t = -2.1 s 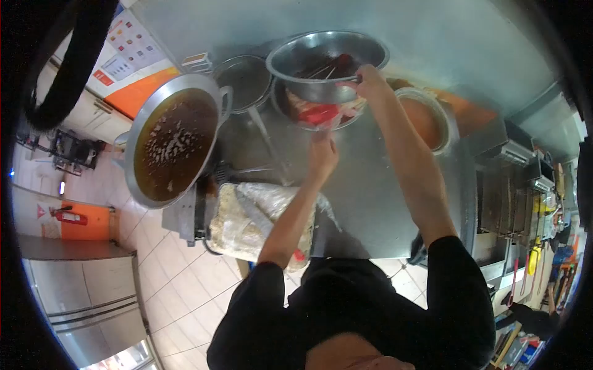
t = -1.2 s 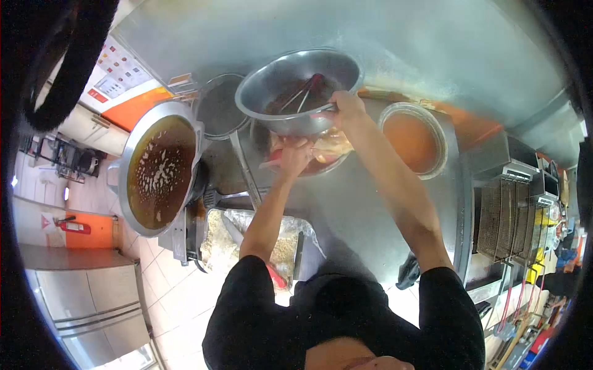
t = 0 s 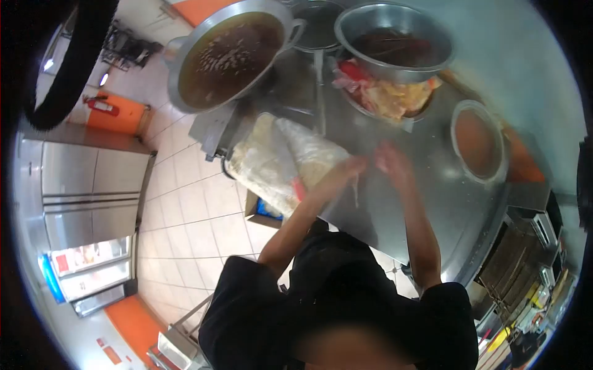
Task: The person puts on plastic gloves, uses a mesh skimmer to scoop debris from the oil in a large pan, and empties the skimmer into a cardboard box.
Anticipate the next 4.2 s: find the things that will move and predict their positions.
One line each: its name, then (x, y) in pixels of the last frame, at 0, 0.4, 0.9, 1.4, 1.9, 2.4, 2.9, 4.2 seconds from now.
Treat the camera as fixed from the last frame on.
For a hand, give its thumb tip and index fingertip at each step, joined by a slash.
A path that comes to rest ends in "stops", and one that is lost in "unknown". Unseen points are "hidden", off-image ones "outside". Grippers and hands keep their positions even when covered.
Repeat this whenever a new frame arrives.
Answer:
left hand: (358, 164)/(362, 159) (240, 210)/(244, 207) (249, 210)/(261, 206) (311, 328)/(312, 332) (343, 338)/(347, 333) outside outside outside
right hand: (391, 146)/(383, 144) (309, 198)/(315, 192) (281, 197)/(290, 201) (244, 254)/(238, 246) (272, 286)/(274, 281) (217, 351)/(222, 348) (208, 358)/(213, 357) (206, 360)/(210, 359)

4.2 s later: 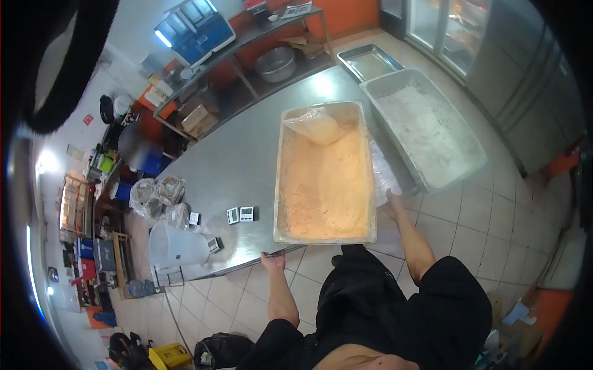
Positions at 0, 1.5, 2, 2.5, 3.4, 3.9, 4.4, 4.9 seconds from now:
long steel table: (264, 176) (241, 191) (250, 191) stops
black trash bag: (222, 351) (222, 351) (222, 351) (222, 351) (209, 340) (205, 341) (210, 336) (207, 343)
left hand: (260, 249)/(268, 242) (262, 238)/(269, 244) (296, 337)/(301, 338) (276, 365)/(278, 363) (198, 348)/(202, 346) (207, 353)/(208, 351) (207, 348)/(208, 348) (199, 357)/(201, 356)
right hand: (389, 189)/(383, 191) (368, 171)/(367, 175) (273, 189)/(279, 189) (218, 287)/(223, 280) (184, 340)/(183, 336) (177, 341)/(182, 342) (183, 334)/(186, 332) (173, 343)/(173, 341)

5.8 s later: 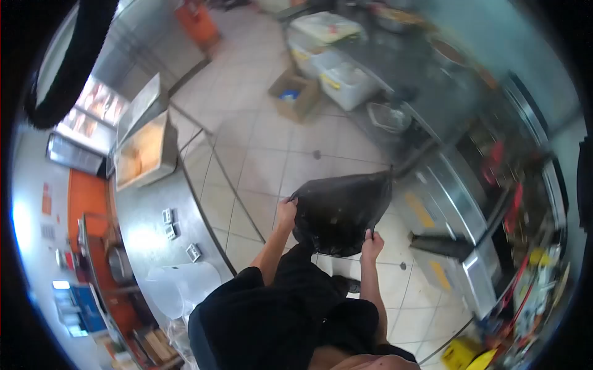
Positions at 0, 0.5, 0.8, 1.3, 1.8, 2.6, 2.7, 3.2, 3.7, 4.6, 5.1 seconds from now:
black trash bag: (339, 211) (268, 149) (242, 154) (231, 157) (231, 157) (227, 151) (217, 148) (218, 143) (227, 139) (227, 139) hidden
left hand: (297, 198)/(299, 198) (217, 150)/(219, 152) (194, 123)/(194, 125) (206, 169)/(208, 172) (230, 187)/(233, 189) (212, 183)/(215, 181) (200, 175)/(202, 173) (198, 169)/(201, 170) (217, 159)/(217, 168) (294, 118)/(299, 116) (331, 99)/(335, 100)
right hand: (370, 230)/(368, 236) (278, 120)/(280, 126) (227, 160)/(229, 163) (283, 130)/(286, 134) (237, 151)/(242, 147) (227, 124)/(224, 127) (221, 120)/(218, 123) (231, 114)/(232, 117) (295, 127)/(305, 119) (285, 99)/(283, 92) (311, 79)/(317, 75)

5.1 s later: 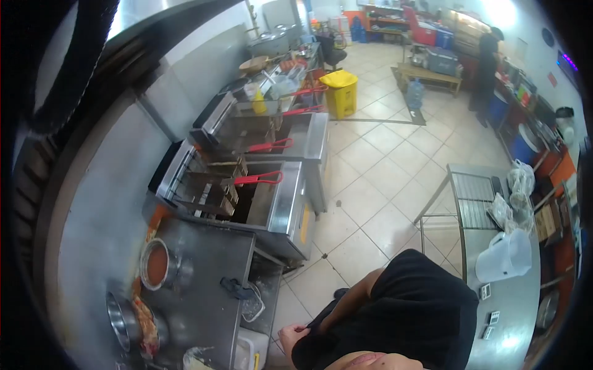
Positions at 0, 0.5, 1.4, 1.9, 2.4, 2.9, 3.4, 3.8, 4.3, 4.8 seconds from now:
clear plastic glove: hidden hidden (301, 274) (308, 234) (312, 232) (323, 242) (298, 271) (299, 281) (304, 273) (299, 266)
left hand: (310, 330)/(306, 328) (305, 336)/(301, 333) (299, 288)/(302, 282) (278, 247)/(280, 244) (290, 248)/(296, 243) (304, 249)/(304, 247) (303, 260)/(303, 257) (295, 269)/(295, 266) (300, 267)/(298, 266) (290, 264)/(289, 266)
right hand: (310, 353)/(300, 353) (307, 351)/(298, 347) (304, 279)/(298, 258) (332, 227)/(330, 217) (329, 221)/(325, 203) (341, 231)/(345, 217) (306, 261)/(306, 253) (300, 272)/(299, 262) (315, 258)/(315, 255) (305, 265)/(303, 268)

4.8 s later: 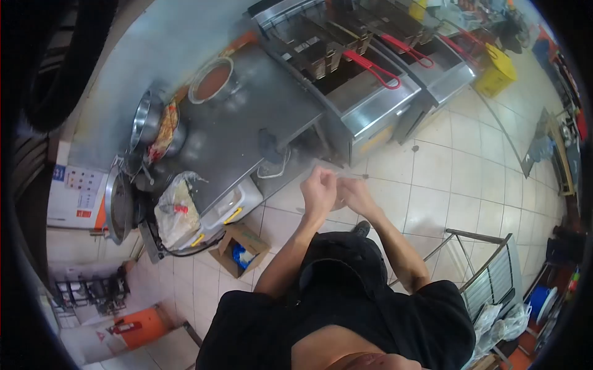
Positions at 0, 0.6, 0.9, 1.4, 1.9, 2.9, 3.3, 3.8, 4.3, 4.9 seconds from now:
clear plastic glove: (337, 183) (352, 142) (343, 151) (216, 243) (184, 307) (130, 316) (115, 294) (104, 297) (97, 291) (99, 312)
left hand: (332, 174)/(330, 175) (361, 177)/(353, 162) (327, 168)/(321, 160) (222, 256)/(216, 253) (185, 313)/(182, 313) (131, 319)/(131, 320) (116, 300)/(115, 298) (104, 300)/(105, 299) (97, 293)/(99, 293) (102, 316)/(102, 317)
right hand: (344, 187)/(339, 187) (377, 144)/(363, 135) (357, 149)/(347, 146) (213, 234)/(208, 234) (182, 305)/(185, 304) (128, 314)/(131, 314) (112, 288)/(115, 288) (100, 294)/(103, 297) (95, 288)/(97, 291) (96, 308)/(98, 310)

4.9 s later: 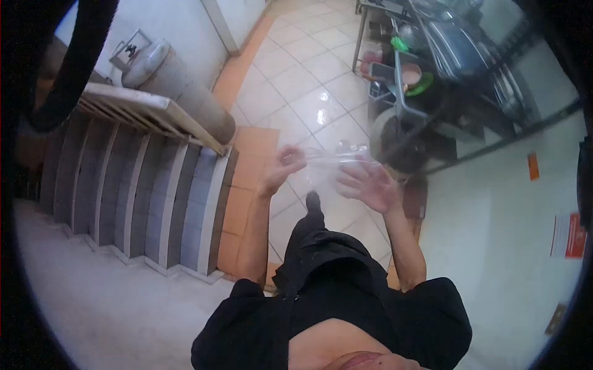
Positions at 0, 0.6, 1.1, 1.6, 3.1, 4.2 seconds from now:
clear plastic glove: (341, 166) (356, 42) (347, 15) (348, 6) outside (334, 7)
left hand: (302, 159)/(299, 153) (350, 47)/(351, 44) (348, 13)/(348, 12) outside outside outside/(331, 1)
right hand: (382, 165)/(357, 155) (373, 43)/(360, 38) (345, 15)/(347, 12) (342, 9)/(344, 11) outside (344, 15)/(344, 13)

